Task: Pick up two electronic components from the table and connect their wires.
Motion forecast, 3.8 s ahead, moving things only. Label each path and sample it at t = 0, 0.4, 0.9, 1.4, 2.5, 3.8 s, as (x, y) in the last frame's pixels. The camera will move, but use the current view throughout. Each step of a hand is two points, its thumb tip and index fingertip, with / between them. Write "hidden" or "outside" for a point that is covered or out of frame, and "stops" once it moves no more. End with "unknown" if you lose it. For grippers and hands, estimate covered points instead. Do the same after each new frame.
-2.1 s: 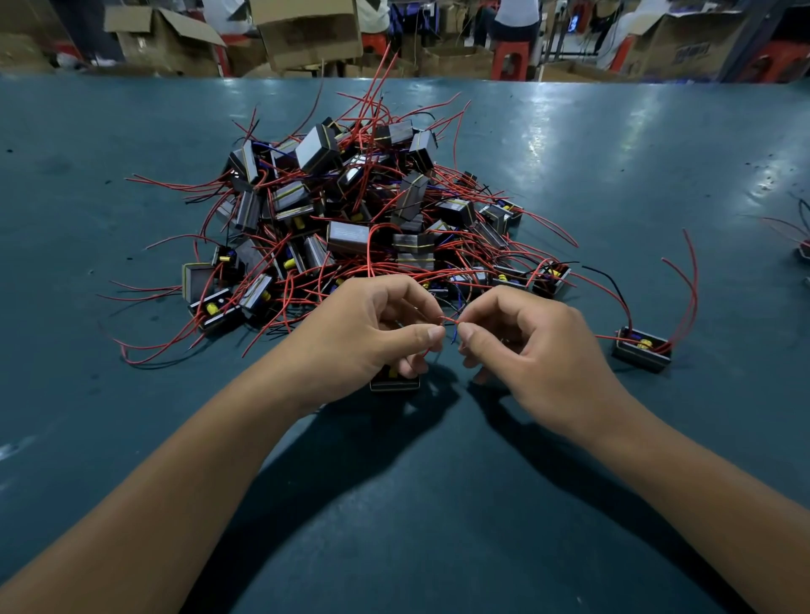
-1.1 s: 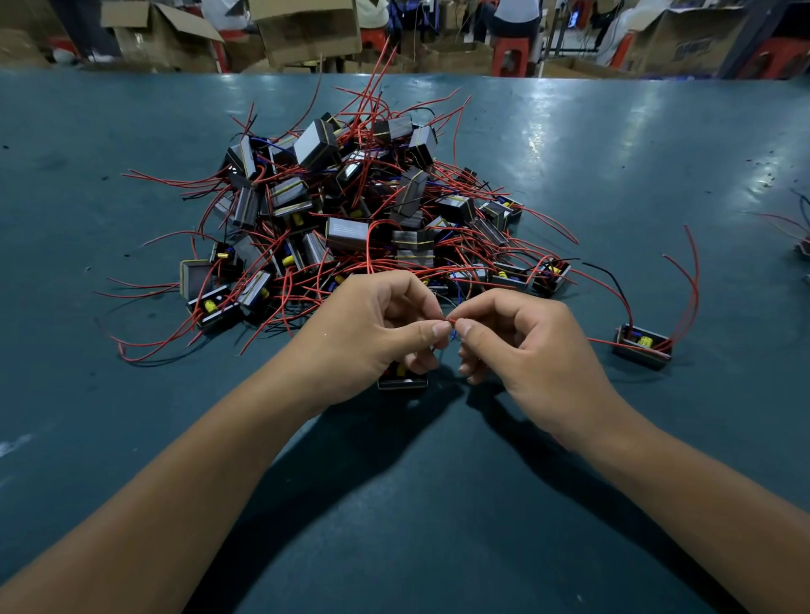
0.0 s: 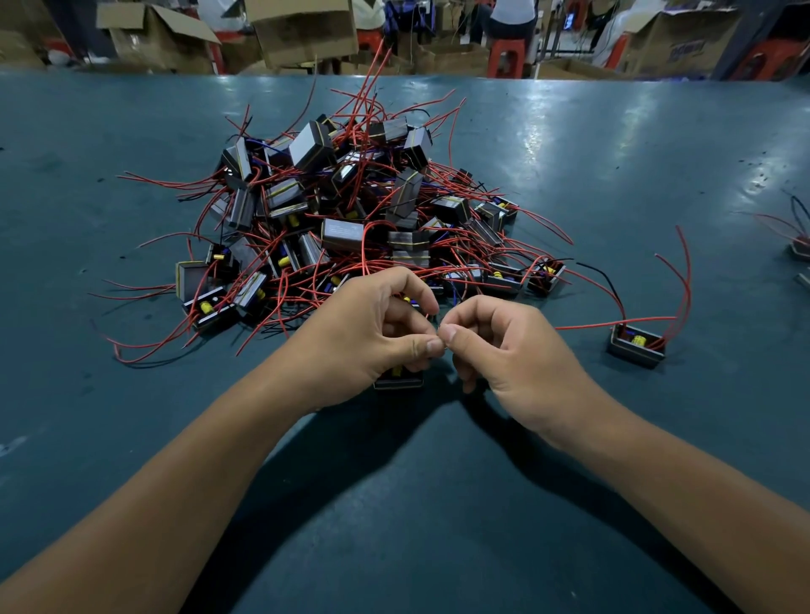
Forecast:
left hand: (442, 348)/(432, 316) (446, 309)/(432, 333) (448, 319)/(436, 342) (436, 335)/(435, 322) (440, 330)/(435, 324) (442, 317)/(432, 312)

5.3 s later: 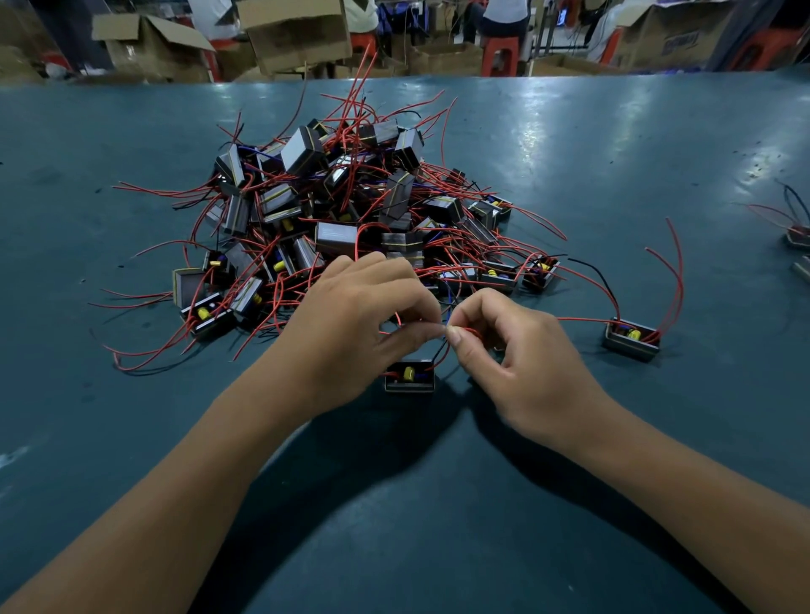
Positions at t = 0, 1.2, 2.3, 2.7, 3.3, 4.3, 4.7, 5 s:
left hand: (445, 324)/(429, 322) (442, 324)/(434, 339) (442, 321)/(436, 341) (438, 330)/(441, 317) (443, 323)/(440, 336) (443, 345)/(433, 354) (421, 316)/(418, 323) (419, 328)/(415, 328)
right hand: (448, 328)/(453, 338) (447, 331)/(452, 339) (449, 335)/(454, 341) (452, 326)/(461, 340) (453, 334)/(457, 341) (463, 322)/(466, 332) (499, 272)/(498, 281) (474, 297)/(461, 285)

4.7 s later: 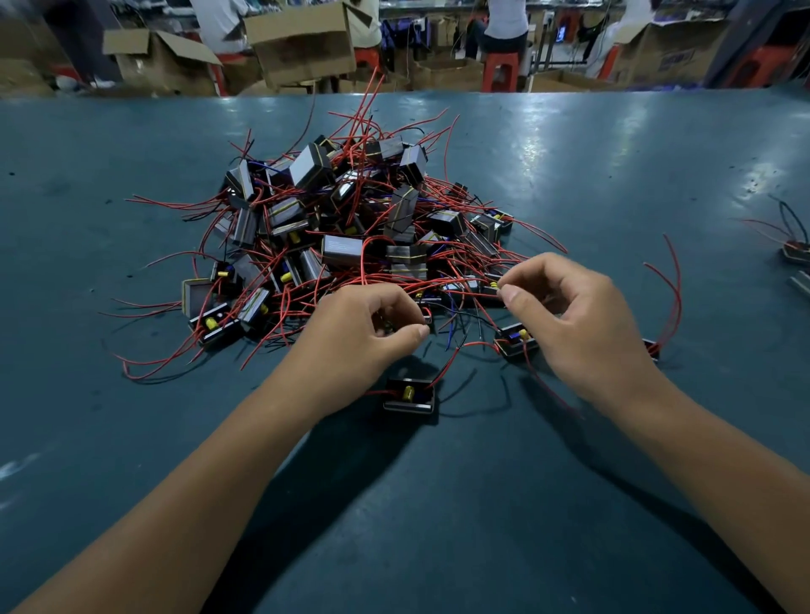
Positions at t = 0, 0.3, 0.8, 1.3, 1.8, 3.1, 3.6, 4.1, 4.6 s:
small black electronic component with wires: (410, 396) (410, 396) (407, 400) (413, 394) (406, 392) (413, 381) (423, 385) stops
small black electronic component with wires: (516, 341) (514, 339) (529, 352) (522, 349) (521, 382) (521, 388) (525, 386) (519, 386) (518, 389)
left hand: (425, 328)/(422, 335) (424, 340)/(419, 339) (445, 350)/(441, 364) (453, 346)/(455, 354) (429, 321)/(428, 329) (444, 321)/(441, 327) (458, 339)/(449, 340) (449, 331)/(450, 334) (453, 330)/(446, 333)
right hand: (502, 286)/(501, 294) (477, 310)/(464, 298) (506, 323)/(493, 311) (469, 333)/(470, 325) (489, 305)/(478, 311) (468, 325)/(472, 338) (479, 308)/(483, 317) (469, 317)/(463, 320) (468, 318)/(461, 321)

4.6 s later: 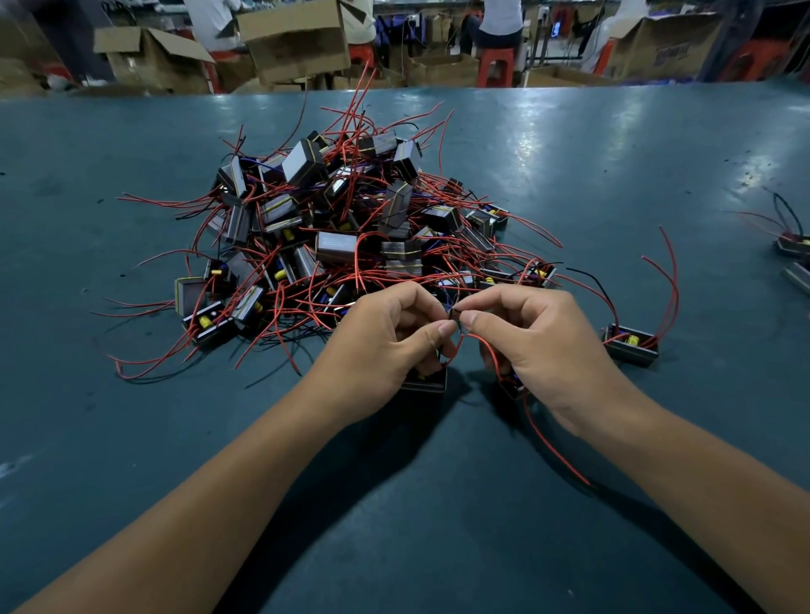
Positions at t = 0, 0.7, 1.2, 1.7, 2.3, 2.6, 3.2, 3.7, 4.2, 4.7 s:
left hand: (449, 325)/(442, 328) (460, 339)/(444, 312) (444, 309)/(434, 335) (441, 321)/(434, 313) (436, 324)/(438, 349) (419, 307)/(441, 317) (439, 315)/(431, 306) (440, 319)/(433, 309) (444, 330)/(436, 347) (436, 317)/(433, 319)
right hand: (463, 312)/(456, 316) (458, 318)/(457, 328) (454, 326)/(457, 336) (449, 327)/(455, 337) (447, 332)/(452, 343) (459, 317)/(462, 330) (454, 323)/(459, 335) (454, 326)/(459, 338) (452, 328)/(457, 338) (458, 322)/(463, 333)

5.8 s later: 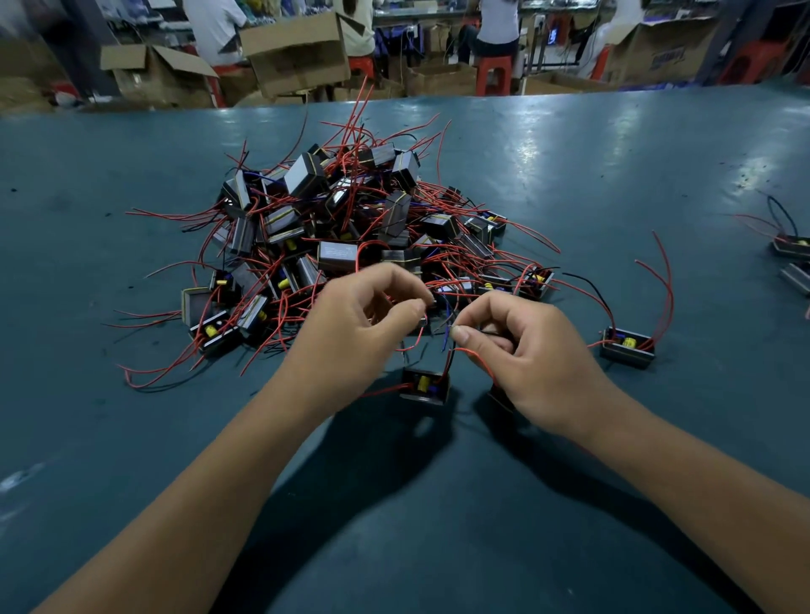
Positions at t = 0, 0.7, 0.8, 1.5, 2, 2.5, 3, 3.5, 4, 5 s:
left hand: (421, 308)/(427, 315) (443, 324)/(435, 335) (441, 326)/(438, 346) (445, 329)/(432, 325) (440, 329)/(433, 351) (441, 322)/(434, 318) (443, 328)/(438, 345) (433, 324)/(428, 324) (435, 324)/(427, 324) (437, 340)/(426, 348)
right hand: (452, 330)/(457, 341) (454, 330)/(459, 343) (453, 332)/(458, 344) (452, 328)/(456, 341) (449, 334)/(454, 347) (452, 328)/(458, 342) (451, 333)/(459, 348) (452, 329)/(459, 343) (453, 331)/(461, 346) (446, 351)/(456, 362)

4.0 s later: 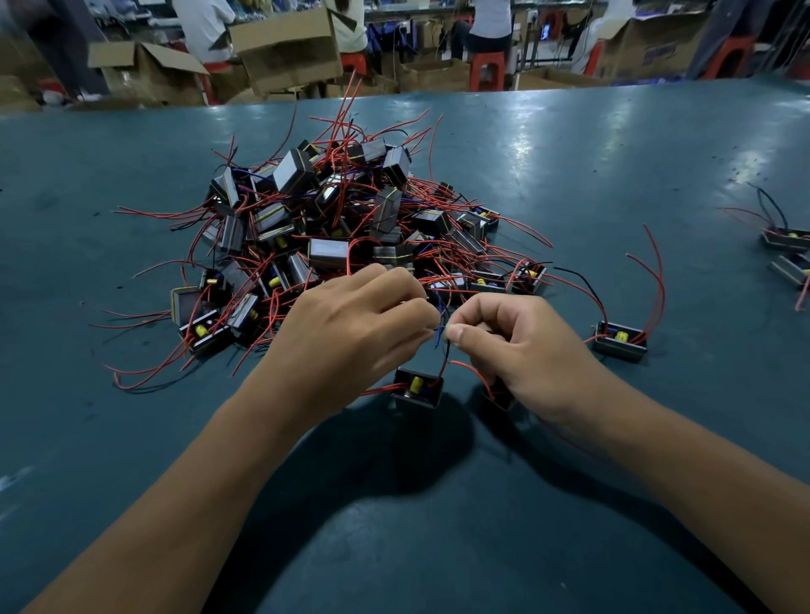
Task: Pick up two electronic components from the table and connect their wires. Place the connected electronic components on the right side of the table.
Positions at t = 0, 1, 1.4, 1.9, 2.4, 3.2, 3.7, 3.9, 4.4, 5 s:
small black electronic component with wires: (418, 389) (416, 397) (416, 395) (418, 384) (395, 389) (388, 390) (392, 389) (386, 391) (428, 378) (560, 231)
small black electronic component with wires: (501, 394) hidden hidden (508, 385) (500, 393) (499, 387) (506, 385) (505, 385) (463, 375) (613, 236)
left hand: (426, 321)/(419, 320) (428, 337)/(418, 344) (424, 345)/(411, 366) (438, 417)/(443, 371) (438, 356)/(438, 351) (433, 356)/(425, 353) (412, 401)/(402, 353) (401, 410)/(394, 379) (429, 365)/(420, 313) (435, 326)/(425, 305)
right hand: (445, 327)/(452, 342) (438, 348)/(448, 358) (438, 345)/(448, 354) (485, 299)/(457, 304) (454, 334)/(459, 345) (452, 343)/(468, 351) (510, 336)/(482, 318) (509, 418)/(483, 373) (438, 382)/(479, 363) (557, 279)/(565, 255)

